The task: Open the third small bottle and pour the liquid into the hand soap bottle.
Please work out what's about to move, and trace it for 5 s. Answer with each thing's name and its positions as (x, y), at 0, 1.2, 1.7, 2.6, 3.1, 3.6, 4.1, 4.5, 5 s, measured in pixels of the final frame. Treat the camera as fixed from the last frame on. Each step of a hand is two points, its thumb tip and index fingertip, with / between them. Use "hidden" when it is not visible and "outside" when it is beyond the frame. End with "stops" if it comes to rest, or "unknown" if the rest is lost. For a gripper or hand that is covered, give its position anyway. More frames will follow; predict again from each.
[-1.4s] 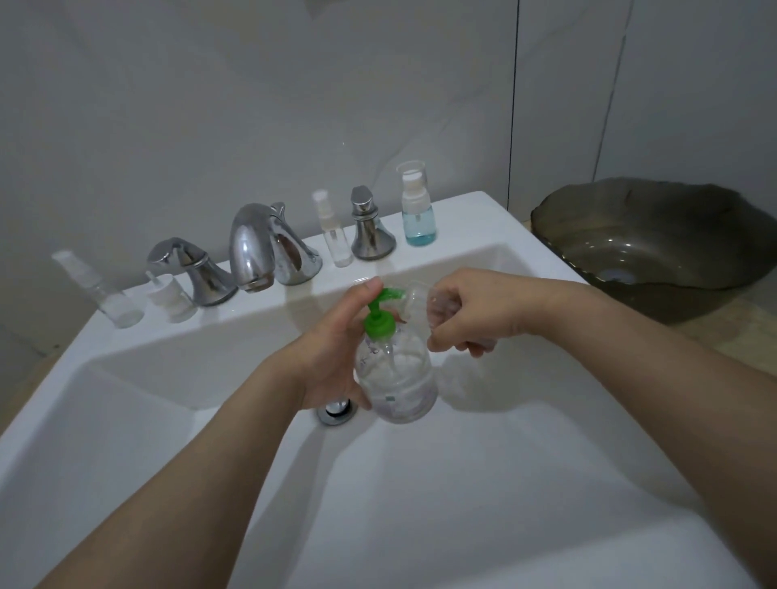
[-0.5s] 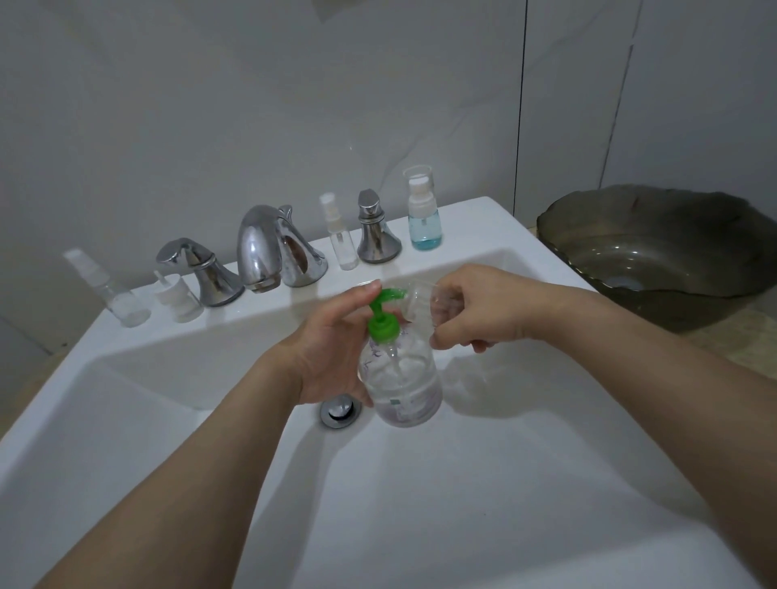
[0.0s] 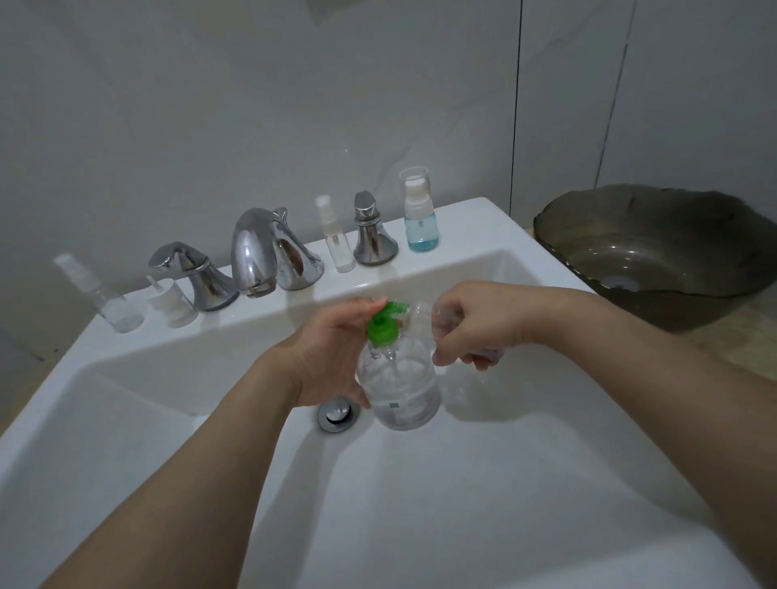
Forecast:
left hand: (393, 310)/(423, 327) (383, 295)/(424, 325) (391, 305)/(424, 342) (384, 294)/(422, 338) (391, 311)/(423, 340) (370, 283)/(423, 336) (390, 306)/(425, 336) (390, 298)/(426, 334) (385, 291)/(426, 332)

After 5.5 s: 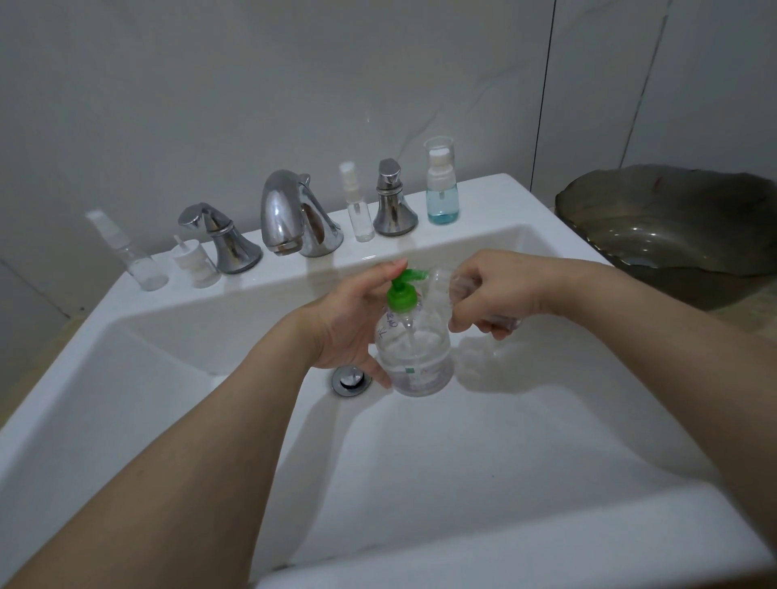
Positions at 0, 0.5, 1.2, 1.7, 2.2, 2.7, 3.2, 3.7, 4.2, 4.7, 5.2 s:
left hand: (411, 269)/(442, 305) (398, 252)/(442, 302) (402, 259)/(444, 301) (407, 269)/(439, 302) (403, 268)/(401, 333) (405, 267)/(402, 347) (405, 259)/(401, 344) (406, 269)/(404, 347) (402, 250)/(401, 343) (406, 267)/(401, 343) (403, 253)/(400, 343)

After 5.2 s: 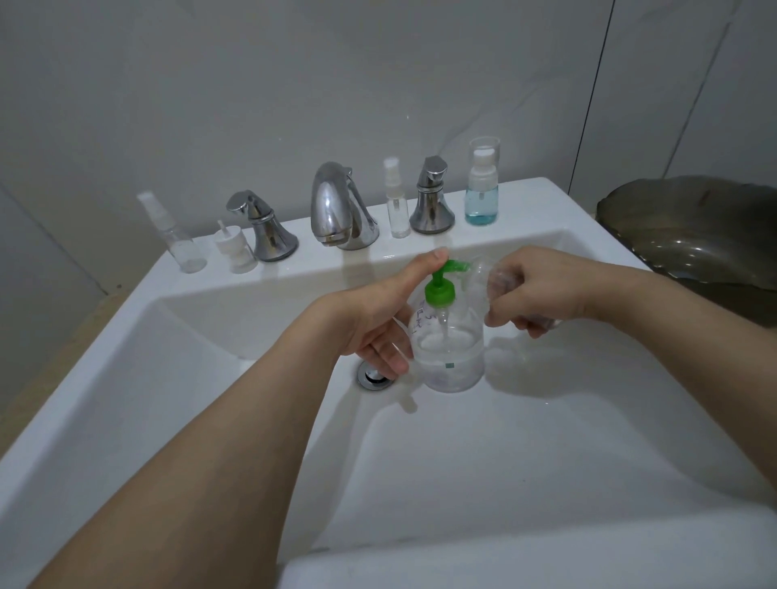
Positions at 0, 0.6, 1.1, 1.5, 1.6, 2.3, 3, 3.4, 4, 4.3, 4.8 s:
left hand: (442, 251)/(430, 341) (447, 261)/(432, 334) (441, 241)/(426, 335) (449, 258)/(432, 329) (449, 258)/(431, 327) (450, 253)/(430, 330) (436, 236)/(427, 318) (450, 256)/(427, 319) (442, 237)/(429, 322) (452, 253)/(428, 318) (444, 236)/(428, 319)

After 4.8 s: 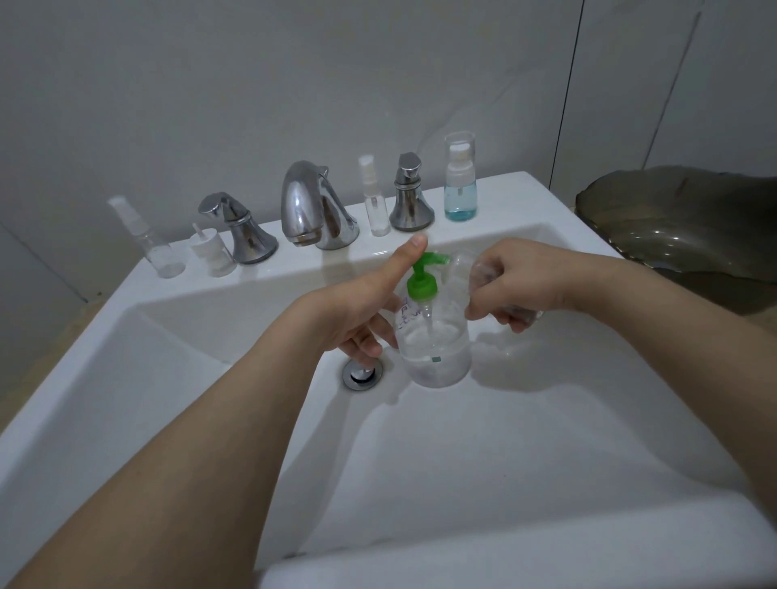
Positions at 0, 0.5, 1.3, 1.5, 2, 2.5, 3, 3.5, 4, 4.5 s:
left hand: (421, 233)/(410, 317) (425, 247)/(414, 314) (428, 249)/(412, 315) (430, 253)/(412, 312) (428, 251)/(414, 313) (426, 254)/(427, 312) (431, 247)/(416, 310) (428, 254)/(429, 305) (423, 261)/(431, 303) (415, 265)/(419, 304)

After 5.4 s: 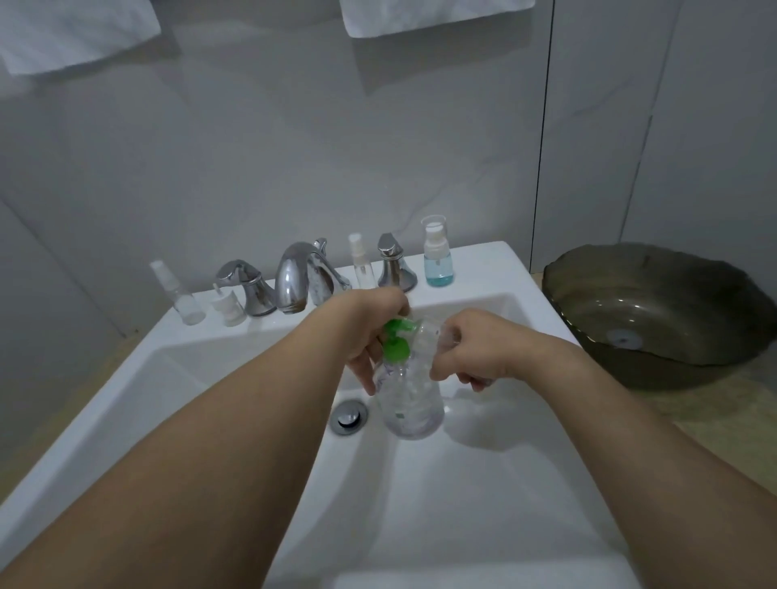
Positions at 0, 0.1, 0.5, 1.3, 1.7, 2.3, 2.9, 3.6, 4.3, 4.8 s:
left hand: (401, 320)/(401, 357) (402, 322)/(403, 358) (385, 329)/(388, 352) (387, 330)/(394, 354) (384, 329)/(393, 353) (384, 328)/(390, 354) (396, 319)/(398, 350) (382, 329)/(392, 348) (395, 327)/(397, 350) (397, 323)/(398, 345)

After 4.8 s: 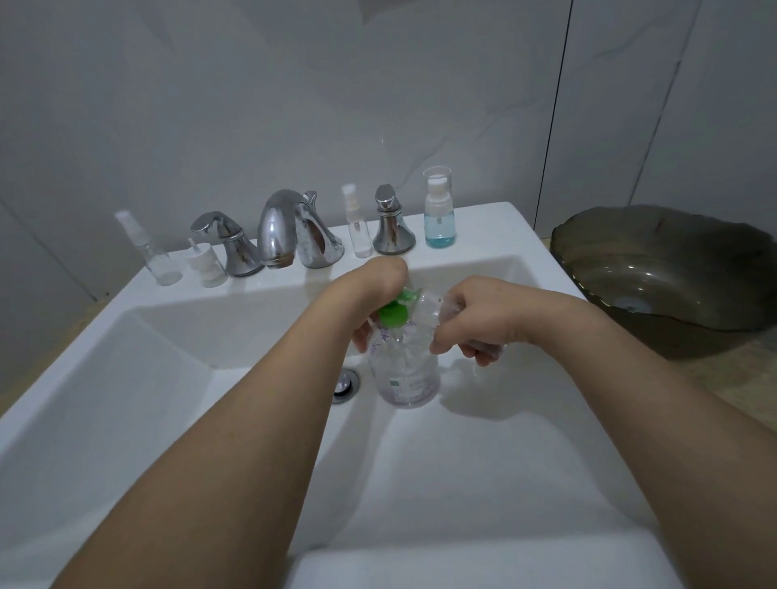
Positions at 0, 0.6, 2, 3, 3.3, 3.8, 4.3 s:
left hand: (394, 286)/(394, 310) (389, 291)/(394, 310) (410, 273)/(411, 301) (416, 272)/(419, 296) (405, 284)/(411, 300) stops

